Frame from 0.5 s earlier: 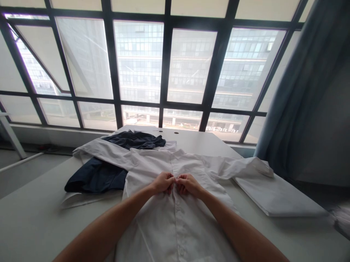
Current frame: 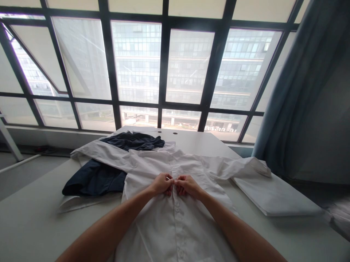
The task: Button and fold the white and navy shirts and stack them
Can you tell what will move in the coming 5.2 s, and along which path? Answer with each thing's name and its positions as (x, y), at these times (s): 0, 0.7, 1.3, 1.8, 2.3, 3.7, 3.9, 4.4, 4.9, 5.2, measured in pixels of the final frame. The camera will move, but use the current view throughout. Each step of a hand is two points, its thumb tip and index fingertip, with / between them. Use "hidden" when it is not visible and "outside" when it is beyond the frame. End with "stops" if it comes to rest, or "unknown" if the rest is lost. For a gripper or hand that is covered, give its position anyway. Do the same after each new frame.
white button-up shirt: (174, 199) (175, 200) (173, 193) stops
left hand: (178, 179)/(174, 181) (178, 181)/(178, 176) (172, 170)/(169, 173) (173, 173)/(171, 173) (173, 171)/(170, 173) (175, 168)/(174, 171) stops
right hand: (174, 182)/(177, 185) (177, 179)/(177, 184) (172, 171)/(175, 171) (176, 170)/(174, 170) (173, 170)/(173, 171) (175, 170)/(175, 169) (175, 170)/(175, 169) (174, 169)/(174, 170) stops

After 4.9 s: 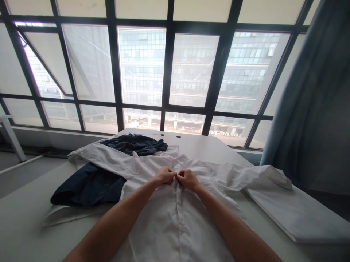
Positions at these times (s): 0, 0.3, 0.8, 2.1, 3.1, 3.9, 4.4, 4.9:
white button-up shirt: (178, 203) (178, 203) (179, 204) (178, 221) (179, 236) (180, 228) (175, 205) (174, 203)
right hand: (177, 176)/(177, 181) (176, 175)/(176, 178) (176, 176)/(177, 179) (194, 236)/(193, 228) outside/(217, 243) (219, 224)/(218, 215) (178, 166)/(177, 165) (181, 164)/(183, 162)

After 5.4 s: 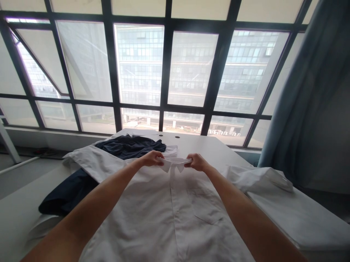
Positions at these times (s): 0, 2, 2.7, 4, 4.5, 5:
white button-up shirt: (173, 208) hidden (173, 240) (171, 230) (174, 234) (174, 231)
right hand: (185, 166)/(185, 161) (180, 192)/(182, 184) outside/(203, 236) outside/(199, 253) outside outside

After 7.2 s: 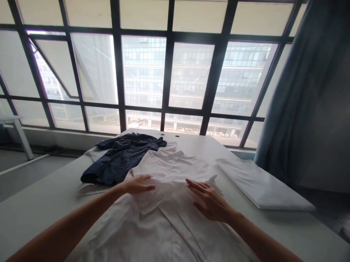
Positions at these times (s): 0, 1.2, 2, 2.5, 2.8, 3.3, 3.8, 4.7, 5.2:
white button-up shirt: (170, 199) (170, 201) (168, 201) (167, 194) (167, 192) (166, 191) (169, 194) (173, 194) (172, 191)
left hand: (154, 182)/(153, 178) (127, 213)/(131, 210) (164, 212)/(170, 207) (169, 223)/(178, 200) (170, 220)/(178, 198) (169, 219)/(178, 198) (172, 217)/(179, 197) (155, 154)/(152, 155) (155, 141)/(153, 141)
right hand: (195, 203)/(185, 187) (197, 191)/(195, 192) (186, 187)/(188, 188) (190, 167)/(193, 162) (188, 161)/(191, 158) (188, 160)/(191, 157) (188, 169)/(192, 164) (200, 161)/(203, 162) (202, 150)/(203, 151)

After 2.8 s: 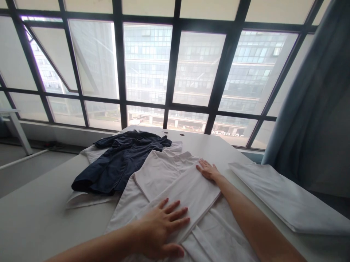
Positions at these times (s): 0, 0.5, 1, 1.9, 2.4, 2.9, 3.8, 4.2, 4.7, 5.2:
white button-up shirt: (175, 204) (174, 204) (177, 208) (180, 204) (180, 201) (179, 187) (184, 202) (185, 204) (195, 205) (191, 204)
left hand: (186, 259)/(193, 220) (184, 255)/(192, 219) (187, 249)/(193, 217) (160, 156)/(156, 157) (160, 141)/(157, 141) (159, 149)/(158, 143) (128, 211)/(117, 211) (123, 213)/(116, 216) (178, 241)/(177, 237) (180, 249)/(177, 236)
right hand: (196, 165)/(199, 161) (198, 164)/(200, 161) (198, 175)/(202, 168) (211, 166)/(214, 167) (214, 154)/(214, 154) unknown

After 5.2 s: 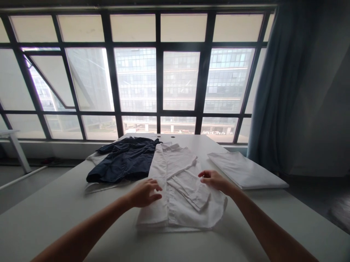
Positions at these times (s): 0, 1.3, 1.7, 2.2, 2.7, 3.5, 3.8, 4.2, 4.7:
white button-up shirt: (173, 179) (172, 190) (173, 191) (174, 191) (175, 192) (173, 190) (173, 190) (173, 186) (174, 183)
left hand: (162, 199)/(162, 196) (164, 230)/(173, 222) (171, 206)/(173, 206) (175, 207)/(175, 207) (170, 217)/(176, 207) (170, 244)/(181, 259) (167, 188)/(171, 185) (163, 164)/(163, 159) (186, 170)/(187, 163)
right hand: (201, 181)/(198, 178) (181, 211)/(179, 200) (182, 200)/(175, 197) (189, 210)/(180, 211) (192, 223)/(186, 226) (168, 216)/(162, 198) (168, 231)/(158, 202) (168, 221)/(159, 210) (168, 219)/(160, 210)

